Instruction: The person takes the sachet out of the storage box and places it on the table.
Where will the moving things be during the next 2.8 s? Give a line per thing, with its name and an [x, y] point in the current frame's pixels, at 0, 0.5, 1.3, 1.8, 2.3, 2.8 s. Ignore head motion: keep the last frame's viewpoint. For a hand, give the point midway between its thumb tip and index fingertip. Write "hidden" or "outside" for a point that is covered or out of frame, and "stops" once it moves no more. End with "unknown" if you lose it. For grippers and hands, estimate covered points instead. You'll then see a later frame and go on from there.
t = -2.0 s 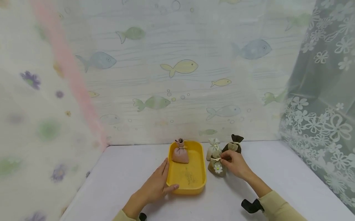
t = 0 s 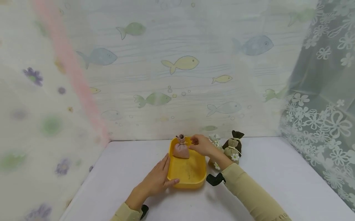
pink sachet: [181, 150] [181, 150] [181, 152] [185, 148] [192, 149] hidden
right hand: [188, 144] [184, 141] [181, 147] [185, 144] [193, 144] unknown

